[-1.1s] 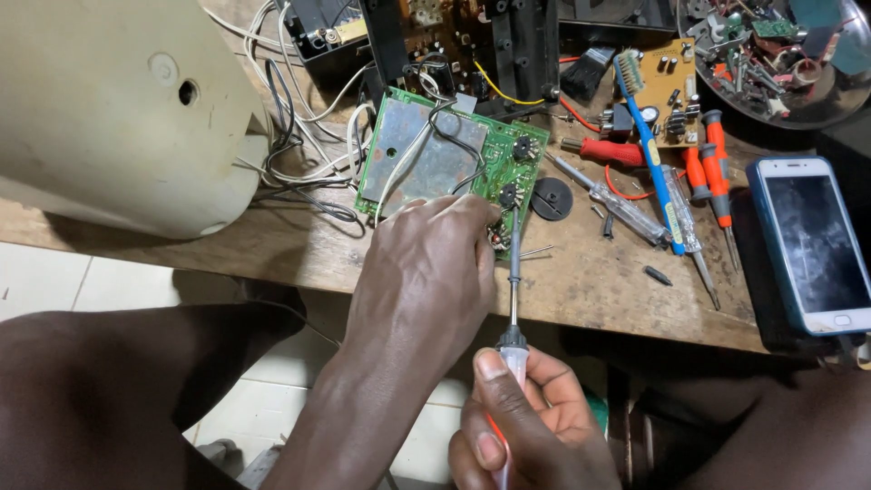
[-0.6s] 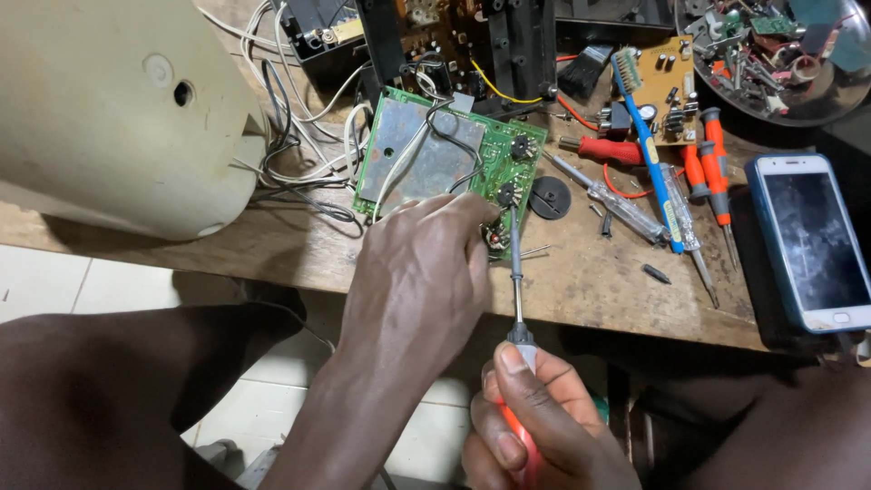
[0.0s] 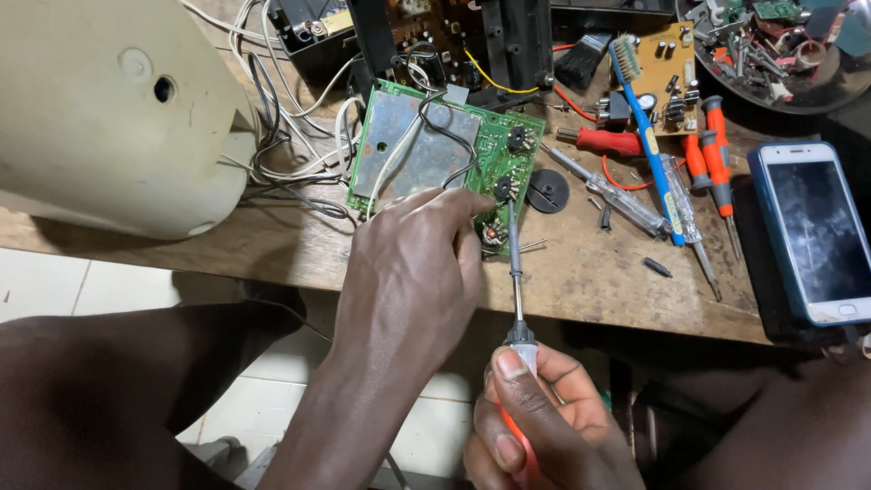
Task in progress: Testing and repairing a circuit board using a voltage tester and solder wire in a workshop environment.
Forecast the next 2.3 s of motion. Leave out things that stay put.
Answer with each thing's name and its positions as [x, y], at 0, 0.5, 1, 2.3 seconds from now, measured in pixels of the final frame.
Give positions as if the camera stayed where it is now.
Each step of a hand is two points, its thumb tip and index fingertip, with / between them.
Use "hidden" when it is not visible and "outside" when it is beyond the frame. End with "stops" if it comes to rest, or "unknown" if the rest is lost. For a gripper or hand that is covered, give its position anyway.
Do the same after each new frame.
soldering iron with orange handle: [520, 336] [548, 351] [716, 239] [648, 284]
thin solder wire: [498, 204] [502, 204] [495, 220] [543, 220]
left hand: [461, 232]/[491, 204] [468, 230]/[493, 204] [490, 231]/[487, 227] [540, 228]/[527, 238]
right hand: [497, 355]/[494, 375] [537, 382]/[527, 391] [734, 266]/[698, 246] [664, 295]/[668, 347]

